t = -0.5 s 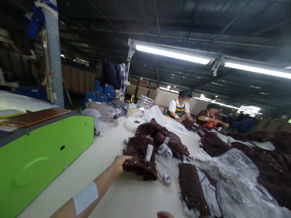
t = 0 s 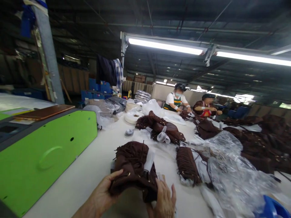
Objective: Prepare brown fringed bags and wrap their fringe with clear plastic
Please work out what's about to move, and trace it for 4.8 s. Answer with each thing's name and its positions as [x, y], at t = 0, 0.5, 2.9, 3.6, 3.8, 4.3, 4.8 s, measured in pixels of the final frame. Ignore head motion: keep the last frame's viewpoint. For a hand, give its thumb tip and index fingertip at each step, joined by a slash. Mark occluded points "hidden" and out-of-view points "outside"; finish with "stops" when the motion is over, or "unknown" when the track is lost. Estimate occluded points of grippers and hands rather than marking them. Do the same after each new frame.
brown fringed bucket bag with coiled strap: [134, 170] [141, 166] [158, 198] [164, 193] [165, 194] [159, 199] [158, 198]
right hand: [149, 195]/[156, 178] [158, 170]/[157, 167] [156, 183]/[159, 180] [162, 175]/[163, 176] [161, 176]/[162, 177] [157, 175]/[159, 177] [159, 174]/[160, 175]

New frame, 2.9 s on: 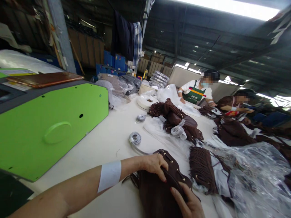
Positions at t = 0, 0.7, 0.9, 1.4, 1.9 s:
brown fringed bucket bag with coiled strap: [161, 188] [168, 185] [168, 185] [165, 188] [164, 188]
left hand: [168, 184]/[167, 180] [158, 191]/[154, 185] [159, 187]/[154, 180] [151, 171]/[146, 176] [159, 197]/[153, 186]
right hand: [170, 189]/[172, 182] [177, 181]/[176, 178] [176, 181]/[174, 179] [171, 178]/[171, 179] [173, 177]/[173, 177]

